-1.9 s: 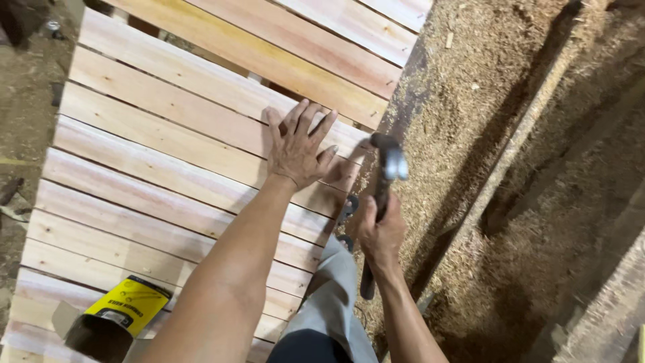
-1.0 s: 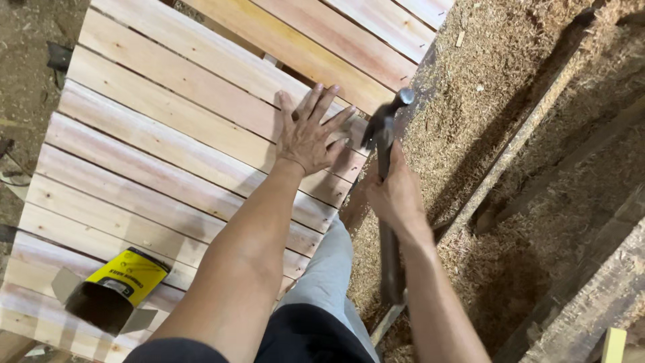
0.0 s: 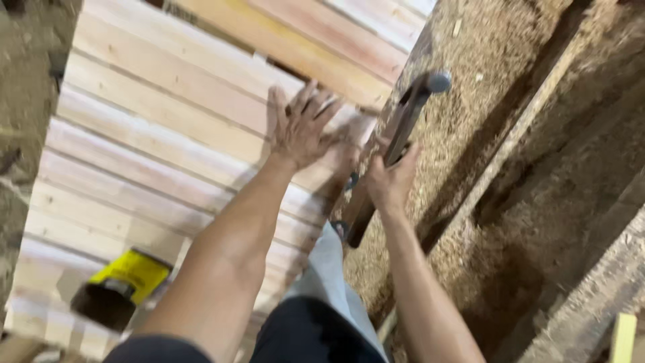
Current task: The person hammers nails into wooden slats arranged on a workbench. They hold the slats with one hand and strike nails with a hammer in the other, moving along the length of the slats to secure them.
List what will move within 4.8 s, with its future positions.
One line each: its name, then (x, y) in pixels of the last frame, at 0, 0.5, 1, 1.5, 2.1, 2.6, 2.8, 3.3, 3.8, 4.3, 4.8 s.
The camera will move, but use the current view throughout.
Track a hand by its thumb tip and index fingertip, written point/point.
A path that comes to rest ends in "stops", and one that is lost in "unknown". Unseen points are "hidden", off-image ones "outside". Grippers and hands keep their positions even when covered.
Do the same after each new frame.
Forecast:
claw hammer: (393, 151) (386, 159) (405, 176) (381, 183) (403, 171) (385, 181) (388, 180) (405, 151) (432, 127) (406, 140) (388, 147)
yellow-streaked wooden slat: (274, 42) (274, 42) (274, 42) (274, 42) (274, 42) (274, 42) (274, 42) (274, 42) (241, 6) (243, 23) (244, 27)
left hand: (347, 135)/(343, 98) (344, 141)/(343, 101) (345, 138)/(344, 99) (337, 134)/(344, 98) (337, 135)/(342, 103) (337, 137)/(343, 103) (336, 138)/(346, 100) (358, 102)/(364, 57) (353, 109)/(362, 71) (357, 115)/(357, 77) (354, 116)/(356, 78)
right hand: (376, 158)/(395, 142) (366, 152)/(384, 148) (395, 169)/(392, 174) (373, 182)/(387, 166) (394, 171)/(405, 152) (377, 180)/(389, 164) (381, 179)/(391, 164) (401, 128)/(419, 117) (408, 114)/(404, 110) (391, 130)/(402, 125) (379, 134)/(397, 125)

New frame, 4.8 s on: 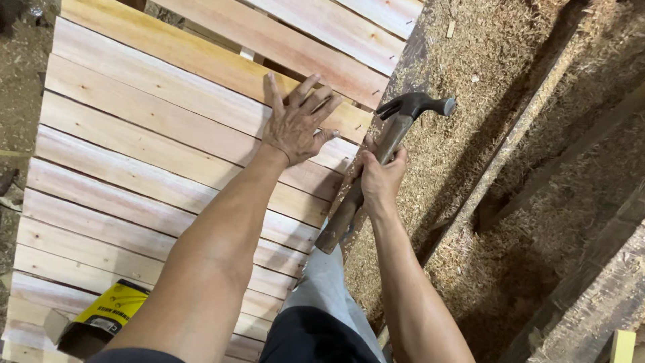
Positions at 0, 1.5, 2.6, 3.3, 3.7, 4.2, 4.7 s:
claw hammer: (375, 166) (393, 177) (396, 135) (422, 117) (395, 134) (399, 125) (397, 128)
salmon-pink wooden slat: (262, 37) (262, 37) (262, 37) (224, 5) (226, 19) (230, 22) (229, 25)
left hand: (339, 136)/(339, 98) (340, 134)/(348, 98) (352, 101)/(358, 45) (358, 96)/(351, 56) (350, 102)/(350, 57) (354, 108)/(351, 64) (355, 108)/(353, 65)
right hand: (365, 154)/(383, 143) (381, 187)/(391, 167) (387, 112)/(396, 97) (403, 92)/(398, 100) (380, 125)/(393, 120) (383, 112)/(411, 104) (382, 114)/(409, 108)

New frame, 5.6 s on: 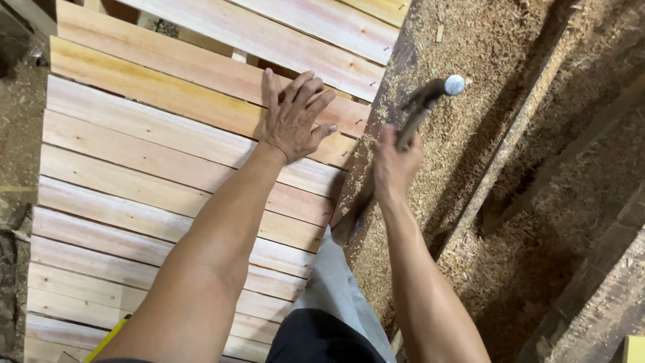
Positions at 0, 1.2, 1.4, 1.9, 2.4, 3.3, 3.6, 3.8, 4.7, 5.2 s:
claw hammer: (395, 153) (388, 181) (388, 170) (393, 158) (391, 133) (400, 132) (396, 131) (392, 134) (404, 137) (419, 137)
white and cream wooden slat: (247, 35) (247, 35) (247, 35) (247, 35) (247, 35) (210, 20) (213, 24) (215, 28) (215, 23) (215, 23)
left hand: (337, 129)/(333, 94) (340, 126)/(348, 83) (338, 127)/(344, 88) (335, 127)/(347, 67) (348, 101)/(351, 54) (349, 101)/(349, 51) (349, 104)/(343, 56) (349, 107)/(345, 61) (348, 108)/(344, 58) (349, 98)/(353, 58)
right hand: (383, 131)/(389, 134) (378, 177)/(392, 157) (380, 170)/(391, 152) (399, 132)/(398, 139) (382, 114)/(382, 93) (389, 116)/(386, 109) (379, 114)/(396, 102) (377, 120)/(389, 112) (404, 113)/(406, 114) (411, 133)/(413, 117)

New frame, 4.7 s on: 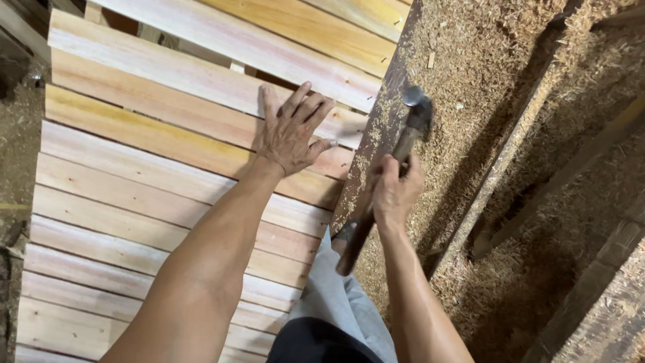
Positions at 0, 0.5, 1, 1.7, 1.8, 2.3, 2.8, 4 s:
claw hammer: (389, 176) (401, 182) (398, 187) (400, 179) (402, 173) (379, 142) (384, 127) (396, 142)
pinkish-white wooden slat: (232, 42) (232, 42) (232, 42) (232, 42) (232, 42) (208, 19) (209, 20) (210, 24)
left hand: (335, 147)/(331, 100) (336, 139)/(340, 101) (337, 137)/(343, 99) (313, 131)/(339, 88) (333, 141)/(337, 98) (313, 104)/(308, 67) (262, 70)/(244, 17) (345, 112)/(347, 73)
right hand: (389, 154)/(391, 154) (393, 179)/(395, 162) (385, 184)/(386, 170) (406, 157)/(390, 167) (413, 147)/(401, 154) (363, 113)/(371, 116) (363, 105)/(373, 107) (390, 114)/(399, 84)

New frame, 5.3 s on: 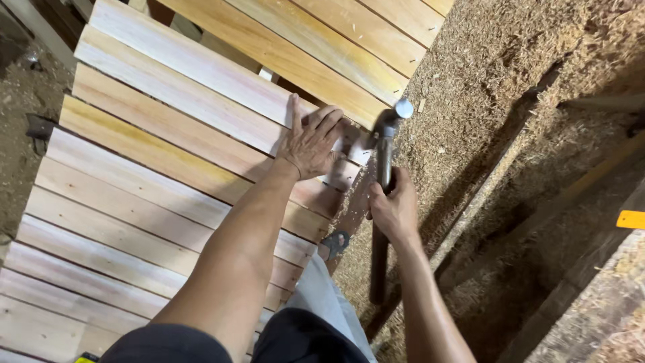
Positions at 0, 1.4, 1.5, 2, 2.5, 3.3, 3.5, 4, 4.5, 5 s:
claw hammer: (383, 197) (382, 180) (392, 187) (379, 198) (382, 192) (407, 167) (396, 161) (438, 137) (414, 149) (393, 160)
golden-orange wooden slat: (267, 52) (267, 52) (267, 52) (267, 52) (267, 52) (267, 52) (267, 52) (249, 38) (248, 48) (250, 50)
left hand: (341, 152)/(338, 124) (343, 152)/(345, 117) (341, 154)/(346, 118) (341, 150)/(357, 112) (349, 147)/(358, 111) (361, 122)/(371, 81) (353, 130)/(358, 98) (353, 97)/(383, 76) (360, 126)/(363, 88) (354, 133)/(361, 92)
right hand: (376, 187)/(384, 180) (379, 162)/(383, 161) (388, 169)/(392, 173) (374, 191)/(381, 183) (374, 193)/(384, 184) (407, 147)/(426, 129) (394, 149)/(395, 128) (412, 117)/(409, 129) (399, 140)/(417, 124) (380, 146)/(405, 127)

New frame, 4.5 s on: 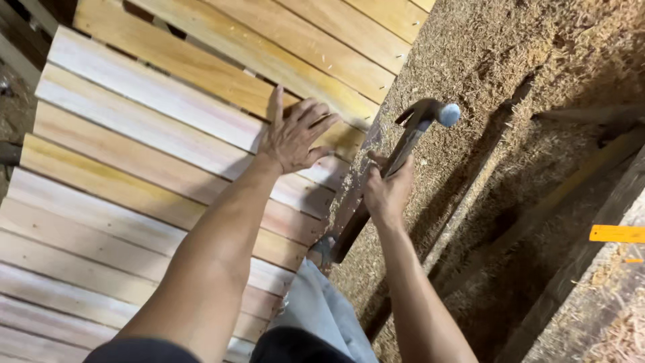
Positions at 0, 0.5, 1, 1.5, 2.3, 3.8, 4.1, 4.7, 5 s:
claw hammer: (388, 173) (369, 184) (370, 182) (385, 202) (382, 201) (391, 165) (395, 165) (426, 129) (390, 166)
yellow and beige wooden slat: (247, 52) (247, 52) (247, 52) (247, 52) (247, 52) (247, 52) (229, 31) stops
left hand: (335, 151)/(336, 112) (330, 157)/(335, 117) (331, 156)/(337, 118) (330, 151)/(336, 117) (331, 147)/(338, 117) (337, 123)/(342, 85) (336, 123)/(342, 89) (319, 110)/(351, 92) (339, 128)/(333, 88)
right hand: (373, 165)/(391, 148) (355, 171)/(380, 150) (358, 159)/(369, 164) (375, 198)/(393, 178) (370, 205)/(387, 188) (385, 142)/(393, 112) (384, 142)/(376, 132) (376, 118)/(373, 122) (380, 155)/(389, 146)

